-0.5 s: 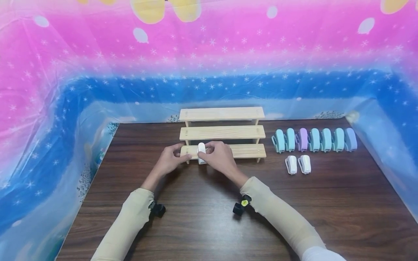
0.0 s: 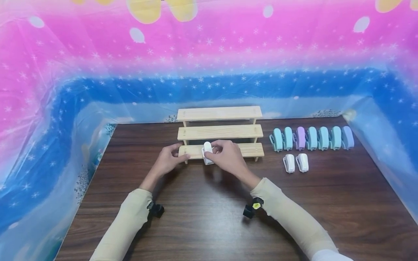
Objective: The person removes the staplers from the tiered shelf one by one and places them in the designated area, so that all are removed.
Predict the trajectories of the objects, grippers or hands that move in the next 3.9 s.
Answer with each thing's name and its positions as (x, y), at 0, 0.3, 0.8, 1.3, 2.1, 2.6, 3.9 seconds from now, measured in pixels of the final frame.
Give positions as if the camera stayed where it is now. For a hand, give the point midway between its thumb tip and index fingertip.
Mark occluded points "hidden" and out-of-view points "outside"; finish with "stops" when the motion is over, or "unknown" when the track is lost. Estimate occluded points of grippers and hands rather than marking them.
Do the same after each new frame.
white stapler: (208, 153) (214, 152) (230, 151) (250, 147) (284, 145) (303, 145) (317, 158)
right hand: (204, 148) (210, 147) (226, 146) (245, 143) (278, 140) (297, 140) (312, 151)

